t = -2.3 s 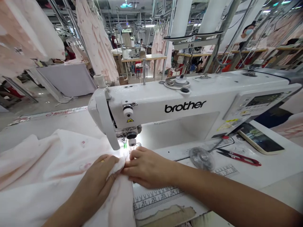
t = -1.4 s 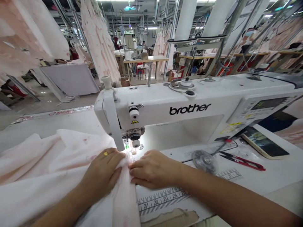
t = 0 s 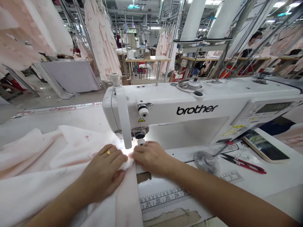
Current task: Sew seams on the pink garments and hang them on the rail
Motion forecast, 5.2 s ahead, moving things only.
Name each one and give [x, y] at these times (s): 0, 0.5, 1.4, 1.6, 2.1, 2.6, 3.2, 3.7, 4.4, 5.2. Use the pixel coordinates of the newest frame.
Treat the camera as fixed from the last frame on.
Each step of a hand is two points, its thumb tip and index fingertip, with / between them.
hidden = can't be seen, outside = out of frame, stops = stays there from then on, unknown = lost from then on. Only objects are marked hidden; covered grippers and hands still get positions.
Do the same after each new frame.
pink printed garment: [66, 170] [69, 168] [77, 164] [74, 166] [72, 168] [68, 168] [68, 173] [52, 195] [42, 179] outside
left hand: [123, 164]/[126, 165] [115, 156]/[120, 151] [118, 168]/[131, 165] [117, 167]/[129, 162] [122, 172]/[135, 165] [120, 161]/[131, 158] [120, 156]/[130, 153] [104, 210]/[108, 175] [66, 187]/[90, 171] outside
right hand: [134, 157]/[133, 157] [132, 160]/[129, 156] [136, 168]/[138, 167] [136, 168]/[140, 168] [136, 167]/[138, 163] [135, 161]/[134, 154] [136, 155]/[137, 151] outside outside outside

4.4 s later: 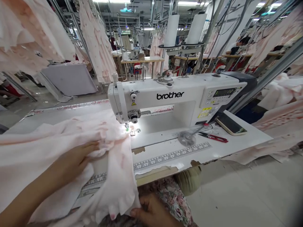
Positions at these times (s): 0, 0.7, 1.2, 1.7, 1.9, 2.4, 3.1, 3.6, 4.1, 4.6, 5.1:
pink printed garment: [69, 148] [65, 172] [71, 167] [73, 164] [71, 161] [80, 150] [88, 140] [85, 137] [88, 140] [84, 140] [83, 140]
left hand: [84, 156]/[100, 147] [112, 199]/[123, 183] [123, 207]/[132, 197] [121, 196]/[126, 197] [113, 142]/[113, 141] [112, 142]/[108, 147] [125, 142]/[132, 135] [123, 132]/[125, 133] [120, 144]/[124, 135] [118, 132]/[120, 132] [116, 141]/[107, 147]
right hand: [130, 213]/[132, 218] [133, 197]/[129, 205] [135, 199]/[127, 198] [132, 191]/[130, 187] [131, 188]/[131, 187] [144, 187]/[142, 187] [139, 177]/[137, 176] [136, 162]/[135, 163] [136, 161]/[139, 164] [133, 150]/[135, 153] [132, 148]/[133, 149]

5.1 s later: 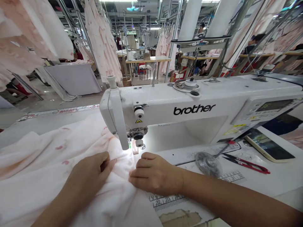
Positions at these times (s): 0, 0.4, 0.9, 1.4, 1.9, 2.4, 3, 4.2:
pink printed garment: [66, 167] [66, 169] [68, 160] [66, 167] [64, 163] [66, 163] [67, 168] [76, 164]
left hand: [113, 161]/[101, 171] [114, 164]/[128, 156] [117, 145]/[124, 147] [126, 164]/[130, 155] [119, 152]/[119, 157] [122, 143]/[117, 152] [122, 153]/[115, 165] [121, 169]/[133, 165]
right hand: [133, 180]/[134, 180] [136, 178]/[136, 183] [132, 160]/[133, 165] [136, 158]/[132, 153] [132, 159]/[133, 162] [130, 157]/[127, 156] [138, 167]/[134, 168] [143, 174]/[136, 176]

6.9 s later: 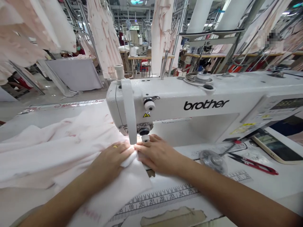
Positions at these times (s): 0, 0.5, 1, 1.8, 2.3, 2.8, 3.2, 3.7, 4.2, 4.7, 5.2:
pink printed garment: [69, 158] [74, 155] [74, 154] [68, 157] [68, 152] [65, 151] [68, 158] [70, 158] [66, 151] [69, 150] [71, 150]
left hand: [121, 158]/[135, 153] [121, 151]/[129, 151] [124, 154]/[132, 152] [118, 159]/[134, 153] [120, 151]/[130, 147] [114, 157]/[118, 148] [112, 177]/[129, 165] [125, 169]/[138, 163] [124, 158]/[135, 152] [129, 160]/[133, 164] [131, 163]/[135, 162]
right hand: [140, 158]/[135, 153] [140, 158]/[137, 155] [139, 159]/[139, 156] [138, 157]/[137, 152] [139, 168]/[133, 160] [142, 175]/[142, 171] [145, 197]/[146, 190] [146, 202]/[146, 193] [140, 197]/[137, 181] [143, 190]/[135, 180] [141, 165]/[141, 167]

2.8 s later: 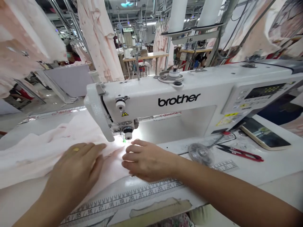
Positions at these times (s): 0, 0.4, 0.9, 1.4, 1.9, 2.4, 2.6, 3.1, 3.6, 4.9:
pink printed garment: [57, 153] [60, 160] [61, 159] [58, 153] [60, 152] [62, 152] [62, 152] [65, 151] [53, 148] [29, 154]
left hand: [102, 155]/[106, 147] [103, 174]/[119, 162] [116, 166]/[128, 160] [116, 157]/[126, 150] [119, 158]/[124, 162] [121, 160]/[126, 160] [121, 160]/[123, 163] [123, 163]/[128, 160] [113, 156]/[125, 152] [93, 141]/[103, 133]
right hand: [130, 171]/[131, 167] [134, 190]/[135, 184] [135, 195]/[135, 187] [129, 190]/[128, 176] [131, 184]/[124, 176] [131, 162]/[131, 163] [131, 163]/[131, 165] [131, 160]/[129, 158] [129, 160]/[126, 153] [163, 154]/[162, 138]

